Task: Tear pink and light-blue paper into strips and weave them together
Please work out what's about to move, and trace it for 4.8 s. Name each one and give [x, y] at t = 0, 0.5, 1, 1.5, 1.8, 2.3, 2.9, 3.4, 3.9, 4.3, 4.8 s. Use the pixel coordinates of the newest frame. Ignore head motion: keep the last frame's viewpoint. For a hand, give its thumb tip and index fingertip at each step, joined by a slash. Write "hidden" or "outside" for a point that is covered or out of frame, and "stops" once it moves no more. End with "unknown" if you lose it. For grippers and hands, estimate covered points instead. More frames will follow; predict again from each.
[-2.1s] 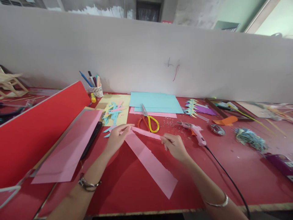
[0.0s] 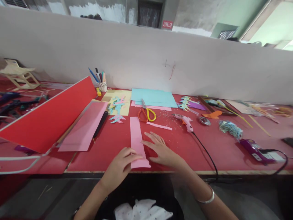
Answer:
long pink paper strip: [137, 141] [128, 150] [150, 147] [146, 145] [146, 145] stops
left hand: [130, 161]/[145, 158] [112, 145]/[108, 154] [137, 153]/[141, 148] [132, 145]/[133, 146] [131, 143]/[130, 145] [131, 142]/[129, 144] [127, 141]/[127, 144] [123, 143]/[131, 141] [143, 161]/[145, 146] [133, 163]/[131, 146] [130, 160]/[128, 146]
right hand: [148, 158]/[140, 143] [154, 148]/[148, 152] [144, 150]/[142, 152] [145, 144]/[148, 147] [148, 144]/[150, 146] [149, 142]/[152, 146] [149, 143]/[151, 146] [149, 143]/[151, 145] [149, 143]/[152, 145] [156, 144]/[158, 146] [166, 143]/[170, 149]

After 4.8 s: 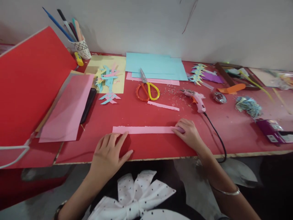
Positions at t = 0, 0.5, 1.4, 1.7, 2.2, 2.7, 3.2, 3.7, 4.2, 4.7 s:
long pink paper strip: [150, 130] [151, 129] [154, 129] [154, 129] [153, 129] [152, 129] [151, 131] [150, 127] [147, 126] [147, 120]
left hand: [130, 148]/[126, 133] [160, 149]/[161, 131] [145, 150]/[145, 131] [145, 152]/[145, 131] [144, 151]/[143, 130] [129, 150]/[131, 132] [121, 151]/[119, 129] [124, 135]/[122, 124] [137, 125]/[137, 123] [137, 118]/[136, 114]
right hand: [172, 127]/[175, 133] [173, 127]/[175, 131] [193, 123]/[189, 123] [168, 136]/[160, 131] [146, 149]/[144, 132] [170, 145]/[168, 130] [174, 143]/[180, 129] [160, 127]/[159, 127] [147, 133]/[145, 124] [143, 116]/[142, 117]

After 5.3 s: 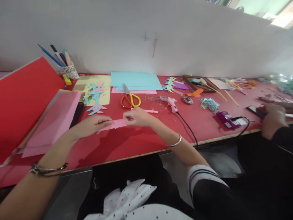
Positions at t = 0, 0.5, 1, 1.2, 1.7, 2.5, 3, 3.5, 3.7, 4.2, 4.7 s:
long pink paper strip: [118, 123] [107, 119] [100, 117] [112, 117] [137, 108] [128, 116] [122, 116] [108, 122] [122, 121] [130, 115] [127, 123]
left hand: [114, 123]/[104, 128] [93, 120]/[92, 122] unknown
right hand: [127, 121]/[129, 123] [140, 100]/[137, 102] [116, 111]/[118, 113] [118, 112]/[123, 115] [146, 104]/[147, 108] [139, 114]/[139, 117] [143, 109]/[141, 109] [124, 118]/[128, 123] [129, 119]/[134, 124] [147, 115]/[150, 120] [132, 122]/[132, 125]

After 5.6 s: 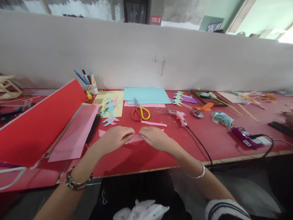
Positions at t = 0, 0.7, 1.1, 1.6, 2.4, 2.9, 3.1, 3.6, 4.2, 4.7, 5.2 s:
long pink paper strip: [136, 138] [153, 119] [139, 135] [143, 141] [133, 150] [133, 151] [136, 151] [135, 149] [143, 144] [145, 139] [145, 137]
left hand: [134, 134]/[130, 141] [113, 126]/[111, 131] [131, 112]/[131, 117] [147, 122]/[141, 127] [141, 113]/[140, 120] [139, 113]/[137, 121] [138, 112]/[137, 120] [140, 115]/[135, 123] [142, 115]/[137, 124] [143, 115]/[140, 123] [142, 116]/[139, 123]
right hand: [139, 136]/[140, 140] [163, 124]/[169, 130] [139, 134]/[142, 141] [141, 111]/[146, 112] [140, 116]/[142, 121] [140, 118]/[142, 123] [141, 117]/[143, 123] [140, 117]/[143, 122] [141, 116]/[147, 121] [145, 112]/[147, 119] [142, 116]/[147, 122]

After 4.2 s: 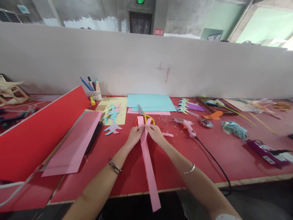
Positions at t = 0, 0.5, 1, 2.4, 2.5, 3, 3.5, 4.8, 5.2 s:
long pink paper strip: [147, 158] [150, 152] [149, 149] [148, 140] [148, 139] [147, 133] [145, 134] [147, 128] [147, 125]
left hand: [147, 125]/[140, 134] [147, 125]/[144, 133] [146, 126]/[143, 133] [148, 126]/[145, 133] [147, 126]/[143, 133] [146, 124]/[146, 130] [146, 125]/[142, 133] stops
right hand: [145, 125]/[151, 131] [150, 121]/[151, 129] [147, 125]/[152, 132] [149, 123]/[152, 131] [146, 125]/[152, 133] [149, 122]/[150, 130] [146, 125]/[150, 131] [149, 123]/[151, 130] [147, 124]/[151, 131]

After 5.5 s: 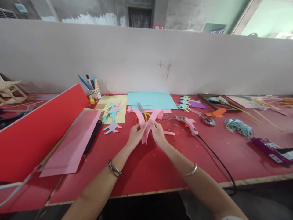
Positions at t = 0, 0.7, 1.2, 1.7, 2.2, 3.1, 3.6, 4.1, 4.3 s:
long pink paper strip: [152, 120] [155, 116] [154, 113] [157, 113] [157, 118] [148, 122] [152, 123] [145, 121] [143, 123]
long pink paper strip: hidden hidden hidden hidden [131, 112] [143, 138] [121, 124] [75, 132] [77, 136]
left hand: [146, 123]/[144, 130] [147, 123]/[145, 131] [145, 124]/[141, 132] [147, 123]/[146, 134] [138, 118]/[140, 128] [153, 132]/[150, 139] [131, 124]/[133, 116] [82, 138]/[81, 127] [85, 136]/[80, 125]
right hand: [150, 120]/[152, 128] [151, 119]/[153, 127] [147, 122]/[152, 130] [149, 120]/[150, 129] [147, 121]/[149, 131] [148, 121]/[147, 121] [150, 121]/[152, 116] [146, 128]/[147, 116] [145, 130]/[143, 119]

